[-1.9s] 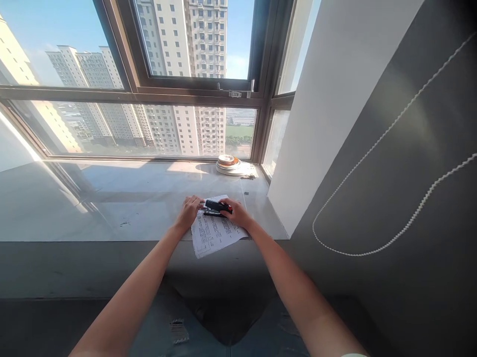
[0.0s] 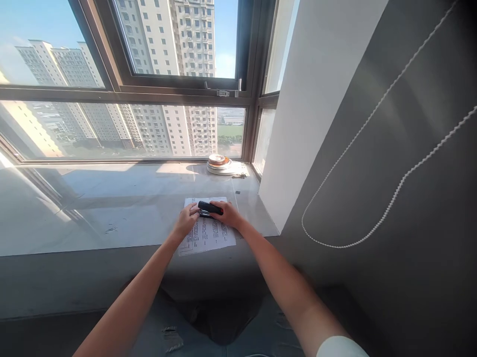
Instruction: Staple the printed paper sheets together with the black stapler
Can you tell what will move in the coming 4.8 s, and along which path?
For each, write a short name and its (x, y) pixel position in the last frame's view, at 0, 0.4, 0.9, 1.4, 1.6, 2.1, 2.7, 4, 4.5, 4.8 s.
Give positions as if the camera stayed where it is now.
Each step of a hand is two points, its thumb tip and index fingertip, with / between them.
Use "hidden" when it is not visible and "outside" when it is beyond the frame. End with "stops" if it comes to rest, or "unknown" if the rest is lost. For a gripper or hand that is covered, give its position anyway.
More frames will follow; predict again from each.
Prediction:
black stapler: (210, 209) (186, 206) (186, 206) (186, 206) (186, 206) (186, 206) (186, 206) (209, 193) stops
left hand: (196, 214)/(198, 203) (156, 216)/(158, 211) (152, 216)/(155, 217) (149, 213)/(151, 218) (149, 213)/(151, 218) (150, 214)/(153, 217) (150, 213)/(153, 216) (196, 186)/(199, 188) (192, 184)/(197, 185) (199, 182)/(203, 186)
right hand: (210, 214)/(207, 203) (238, 199)/(236, 196) (218, 199)/(214, 194) (181, 200)/(178, 194) (184, 199)/(179, 193) (185, 198)/(179, 195) (182, 194)/(180, 195) (209, 198)/(206, 191) (214, 182)/(211, 187) (218, 183)/(217, 190)

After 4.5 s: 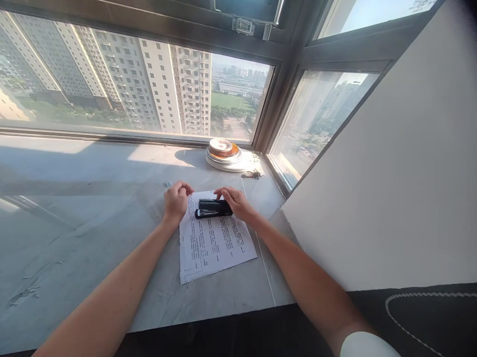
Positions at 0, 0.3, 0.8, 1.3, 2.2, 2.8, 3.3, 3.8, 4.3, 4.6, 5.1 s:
black stapler: (214, 208) (215, 207) (214, 208) (215, 194) (211, 211) (214, 213) (214, 213) (212, 212) (220, 196) stops
strip of staples: (167, 184) (167, 184) (167, 184) (167, 184) hidden hidden hidden hidden (170, 191) (170, 190) (185, 183)
strip of staples: hidden hidden hidden hidden (192, 183) (224, 186) (245, 186) stops
left hand: (186, 190)/(194, 191) (197, 189)/(203, 193) (171, 173)/(191, 183) (187, 178)/(204, 185) (194, 182)/(187, 179) (193, 184)/(194, 186) (176, 190)/(179, 187) (173, 190)/(176, 190) (167, 196)/(171, 185) (166, 193)/(172, 191) (188, 183)/(189, 181)
right hand: (222, 193)/(215, 197) (225, 190)/(224, 200) (222, 194)/(217, 198) (221, 198)/(209, 198) (211, 217)/(210, 209) (229, 188)/(227, 189) (247, 185)/(246, 187) (213, 214)/(209, 204) (219, 200)/(221, 194) stops

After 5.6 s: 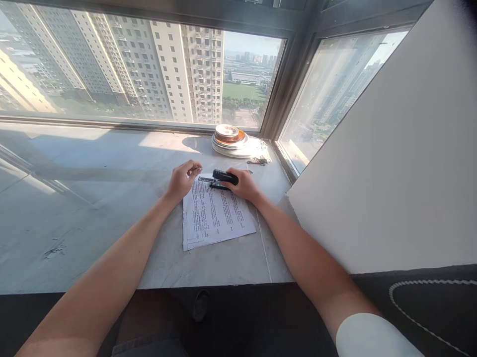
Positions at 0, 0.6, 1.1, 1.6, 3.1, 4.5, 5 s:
black stapler: (224, 179) (223, 180) (223, 180) (222, 180) (226, 181) (216, 189) (217, 188)
strip of staples: (197, 170) (203, 176) (202, 179) (201, 179) hidden hidden hidden
left hand: (201, 169)/(202, 170) (206, 178)/(208, 175) (206, 181)/(208, 178) (207, 182)/(208, 178) (211, 184)/(211, 173) unknown
right hand: (221, 182)/(224, 178) (222, 183)/(224, 178) (221, 183)/(224, 178) (221, 184)/(223, 179) (225, 185)/(225, 177) (215, 192)/(215, 185) (216, 190)/(216, 184)

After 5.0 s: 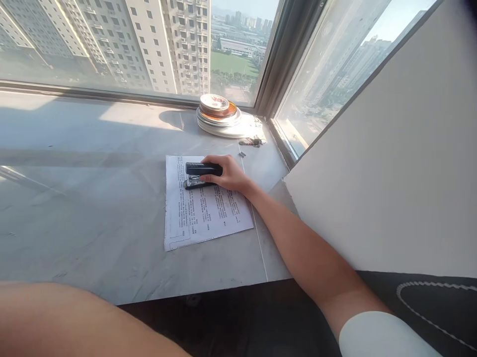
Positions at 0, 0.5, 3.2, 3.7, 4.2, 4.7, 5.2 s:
black stapler: (203, 175) (202, 174) (202, 174) (202, 174) (210, 173) (232, 182) (202, 194)
right hand: (200, 178)/(201, 170) (200, 178)/(201, 171) (200, 177)/(201, 170) (200, 177)/(200, 169) (200, 178)/(200, 170) (224, 188)/(228, 182) (235, 166)/(230, 155)

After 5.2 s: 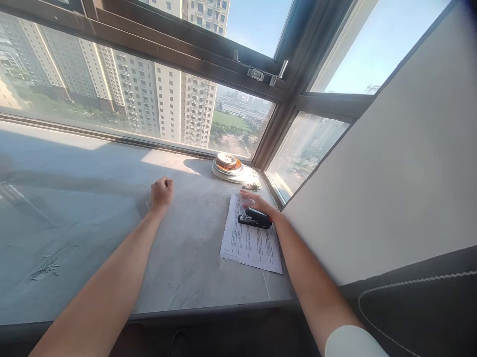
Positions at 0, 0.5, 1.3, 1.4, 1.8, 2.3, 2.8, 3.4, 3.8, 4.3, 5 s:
black stapler: (255, 218) (255, 218) (255, 218) (255, 218) (215, 221) (217, 220) (217, 218) (216, 218) (217, 203) (220, 210) (216, 220)
printed paper sheets: (251, 234) (251, 234) (251, 234) (213, 240) (213, 236) stops
left hand: (169, 182)/(169, 188) (132, 180)/(127, 188) (198, 192)/(188, 198) (200, 194)/(190, 198) (202, 197)/(192, 202) (202, 196)/(193, 203) (199, 185)/(201, 191) (193, 179)/(202, 189) (197, 184)/(206, 197) (198, 187)/(200, 182) (217, 205)/(214, 196)
right hand: (242, 205)/(238, 196) (193, 204)/(186, 195) (207, 212)/(199, 201) (209, 204)/(203, 197) (217, 230)/(212, 213) (228, 207)/(216, 210) (231, 214)/(219, 208) (216, 222)/(209, 211) (219, 210)/(207, 207) (219, 217)/(219, 204) (217, 207)/(214, 205)

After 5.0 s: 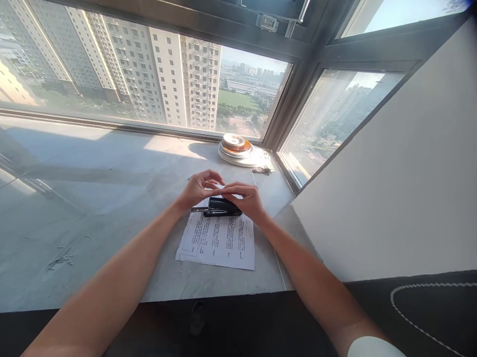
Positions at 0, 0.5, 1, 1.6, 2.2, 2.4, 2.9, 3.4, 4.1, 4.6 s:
black stapler: (223, 207) (223, 207) (223, 207) (225, 202) (233, 194) (233, 194) (233, 194) (235, 193) (220, 210) (249, 221)
strip of staples: (221, 188) (230, 184) (256, 183) stops
strip of staples: hidden hidden (191, 179) (199, 170) (212, 180) (213, 191) (213, 192) hidden hidden hidden
left hand: (224, 192)/(221, 182) (217, 179)/(217, 176) (191, 181)/(193, 177) (198, 173)/(202, 173) (216, 184)/(217, 176) (221, 197)/(221, 192) (221, 197)/(221, 194) (214, 198)/(216, 192) (195, 168)/(192, 181) (202, 173)/(188, 183)
right hand: (224, 194)/(221, 192) (236, 184)/(233, 183) (259, 183)/(258, 184) (224, 206)/(220, 195) (232, 199)/(229, 188) (232, 198)/(229, 188) (232, 198)/(229, 188) (233, 198)/(232, 187) (218, 215)/(214, 202) (267, 199)/(251, 198)

